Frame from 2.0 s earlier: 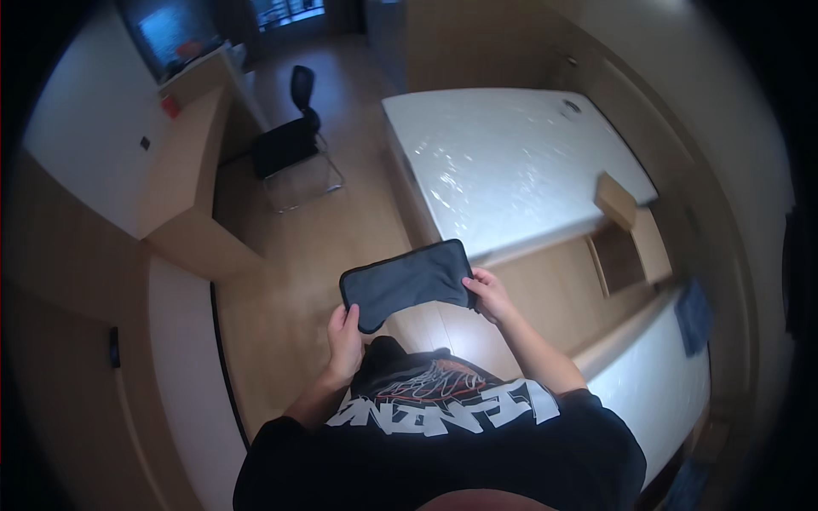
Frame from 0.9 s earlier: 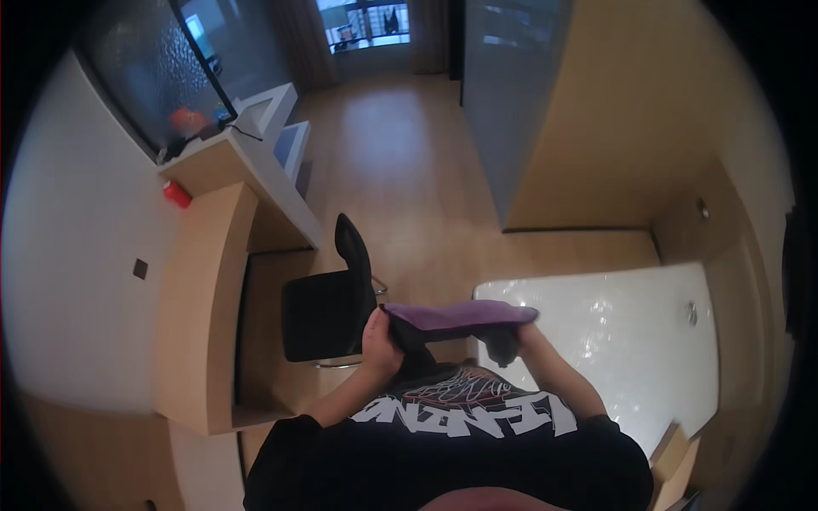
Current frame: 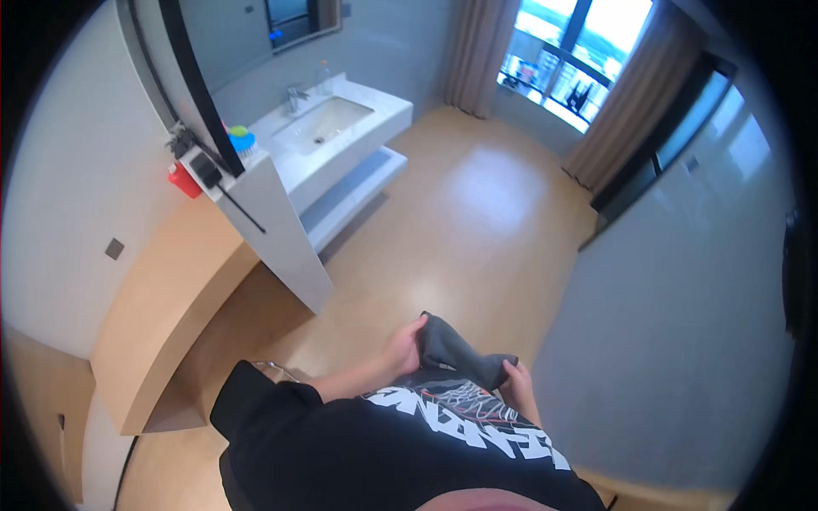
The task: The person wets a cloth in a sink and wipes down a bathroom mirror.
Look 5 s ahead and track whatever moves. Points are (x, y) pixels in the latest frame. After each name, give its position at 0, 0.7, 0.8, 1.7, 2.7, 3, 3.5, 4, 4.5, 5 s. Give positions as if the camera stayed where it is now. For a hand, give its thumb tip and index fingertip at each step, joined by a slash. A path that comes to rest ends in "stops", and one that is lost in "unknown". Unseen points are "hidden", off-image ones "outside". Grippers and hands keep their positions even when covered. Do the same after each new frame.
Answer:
gray and purple cloth: (460, 354) (393, 260) (395, 256) (327, 230) (339, 257) (338, 248) (346, 245) stops
left hand: (428, 323)/(443, 326) (362, 254)/(368, 248) (363, 256)/(366, 251) (334, 270)/(314, 275) (338, 264)/(333, 267) (319, 252)/(329, 242) (339, 254)/(323, 247) (327, 228)/(332, 222) (343, 249)/(335, 252) (332, 229)/(337, 235)
right hand: (506, 362)/(498, 358) (437, 262)/(432, 263) (442, 255)/(437, 256) (354, 171)/(353, 189) (352, 240)/(351, 240) (340, 240)/(348, 241) (370, 240)/(358, 239) (340, 231)/(348, 235) (359, 225)/(362, 226) (350, 226)/(354, 227)

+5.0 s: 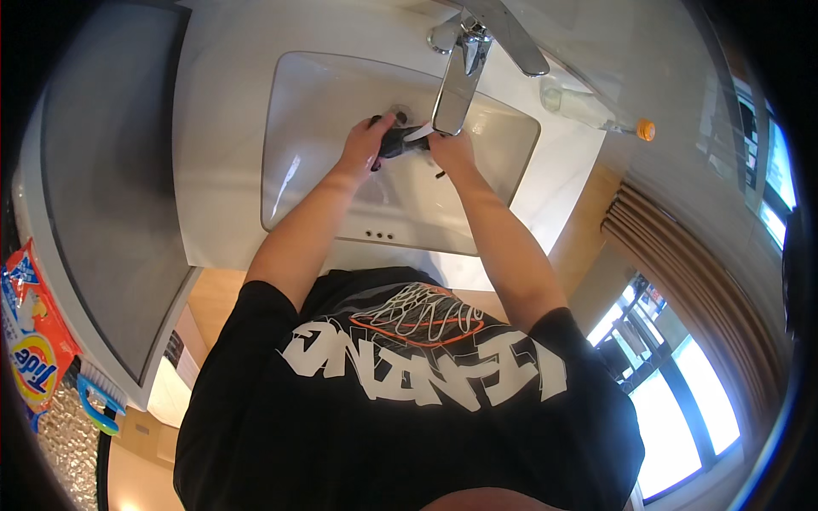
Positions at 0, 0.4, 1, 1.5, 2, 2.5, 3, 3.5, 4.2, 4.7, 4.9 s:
gray and purple cloth: (399, 141) (398, 131) (404, 125) (397, 146) (407, 126) (383, 131) (403, 127) (436, 133) (407, 135) (425, 148) (423, 155)
left hand: (392, 119)/(391, 127) (381, 139)/(378, 124) (391, 138)/(382, 125) (371, 123)/(387, 127) (384, 141)/(377, 125) (379, 149)/(369, 130) (402, 148)/(396, 114) (422, 141)/(425, 122) (394, 148)/(394, 142) (416, 139)/(420, 134) (427, 139)/(434, 134)
right hand: (415, 134)/(420, 136) (412, 137)/(414, 132) (427, 145)/(430, 135) (400, 132)/(393, 134) (430, 156)/(441, 138) (393, 130)/(395, 123) (409, 130)/(408, 114) (444, 144)/(448, 121) (412, 145)/(414, 147) (428, 156)/(432, 142) (417, 172)/(403, 166)

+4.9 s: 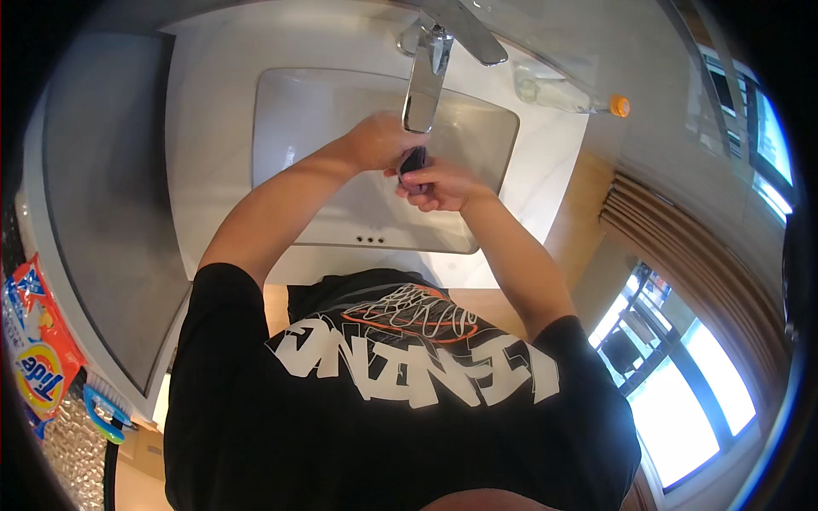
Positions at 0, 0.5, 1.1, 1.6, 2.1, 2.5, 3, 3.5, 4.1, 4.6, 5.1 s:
gray and purple cloth: (413, 164) (410, 148) (411, 157) (392, 168) (382, 187) (383, 179) (386, 150) (406, 92) (397, 95) (398, 102) (337, 100)
left hand: (415, 147)/(421, 142) (413, 172)/(397, 166) (422, 141)/(422, 133) (400, 186)/(383, 183) (376, 203)/(371, 192) (370, 194)/(369, 179) (367, 157)/(376, 146) (389, 99)/(396, 89) (414, 128)/(401, 122) (425, 134)/(412, 130) (335, 108)/(317, 85)
right hand: (407, 180)/(393, 176) (424, 152)/(421, 149) (398, 175)/(397, 185) (404, 172)/(404, 163) (392, 156)/(402, 128) (447, 108)/(463, 78) (425, 92)/(446, 55) (397, 107)/(403, 92) (401, 111)/(403, 99) (402, 113)/(402, 100) (348, 123)/(360, 107)

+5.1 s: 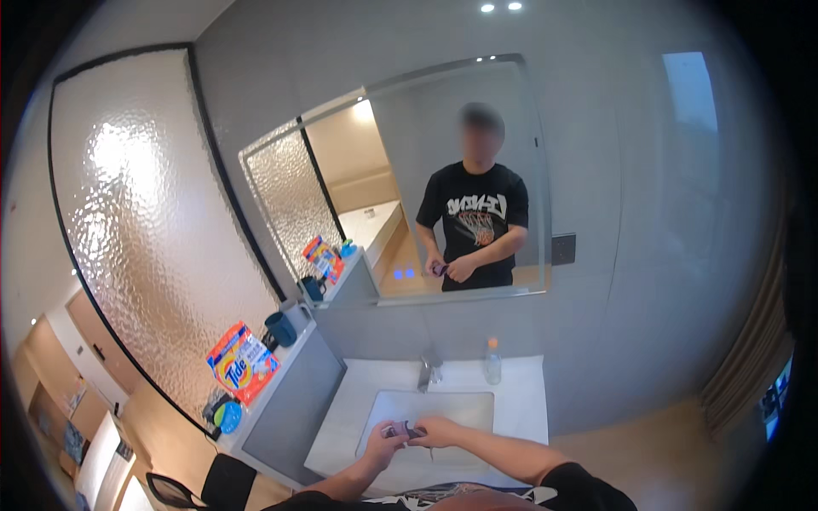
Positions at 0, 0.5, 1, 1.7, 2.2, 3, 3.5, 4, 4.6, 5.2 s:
gray and purple cloth: (406, 432) (416, 408) (464, 409) (470, 376) (493, 127) (343, 89) (323, 110) (317, 109) (475, 71) (298, 161)
left hand: (405, 437)/(396, 424) (410, 410)/(397, 399) (431, 435)/(436, 419) (414, 376)/(425, 380) (304, 228)/(292, 225) (310, 241)/(287, 226) (313, 230)/(289, 218) (302, 224)/(281, 213) (287, 147)/(273, 137) (264, 163)/(253, 156)
right hand: (411, 444)/(422, 436) (427, 401)/(425, 404) (467, 397)/(470, 396) (496, 358)/(492, 340) (478, 142)/(468, 120) (335, 102)/(344, 94) (294, 121)/(307, 116) (289, 122)/(302, 105) (446, 59)/(457, 44) (304, 183)/(294, 169)

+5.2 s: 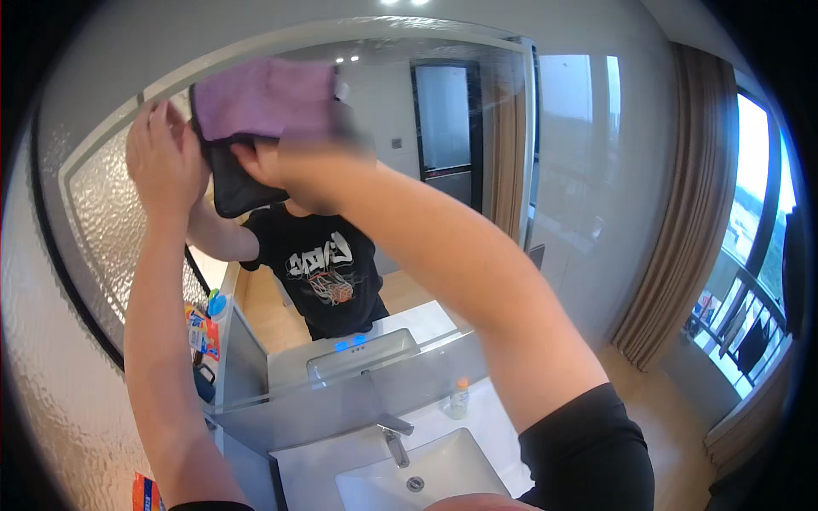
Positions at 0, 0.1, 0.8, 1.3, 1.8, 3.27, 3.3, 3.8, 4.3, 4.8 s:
gray and purple cloth: (271, 128) (320, 113) (528, 76) (323, 102) (612, 80) (535, 151) (485, 135) (233, 185) (649, 203) (621, 203)
left hand: (186, 124)/(166, 101) (219, 108)/(200, 82) (196, 96)/(178, 70) (185, 112)/(173, 82) (640, 123)/(646, 81) (526, 102)/(536, 26) (460, 89)/outside (178, 155)/(120, 227) (658, 208)/(664, 178) (632, 209)/(633, 153)
right hand: (277, 181)/(255, 146) (330, 154)/(318, 108) (494, 61)/(518, 52) (319, 143)/(320, 119) (590, 84)/(592, 56) (707, 307)/(707, 303) (710, 315)/(710, 311) (710, 372)/(710, 370) (680, 389)/(680, 388) (686, 415)/(685, 416)

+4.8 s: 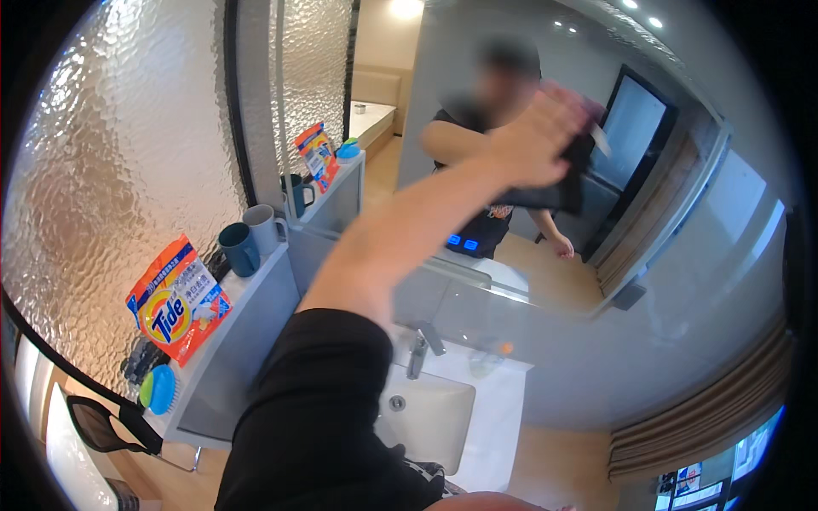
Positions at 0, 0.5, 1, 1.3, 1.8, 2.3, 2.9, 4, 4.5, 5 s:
gray and purple cloth: (552, 147) (336, 98) (504, 173) (613, 255) (535, 214) (358, 178) (570, 276) (399, 206) (493, 237) (595, 291)
left hand: (568, 162)/(581, 112) (347, 87)/(318, 72) (510, 160)/(500, 142) (624, 269)/(637, 244) (544, 236)/(564, 200) (361, 172)/(331, 156) (577, 287)/(590, 267) (404, 215)/(395, 185) (496, 253)/(493, 226) (588, 306)/(606, 291)
right hand: (565, 505)/(564, 506) (612, 348)/(621, 352) (676, 191)/(696, 197) (670, 189)/(678, 191) (702, 220)/(710, 220) (707, 217)/(719, 215) (665, 171)/(685, 175) (724, 292)/(742, 298) (674, 218)/(691, 219) (671, 193)/(687, 204)

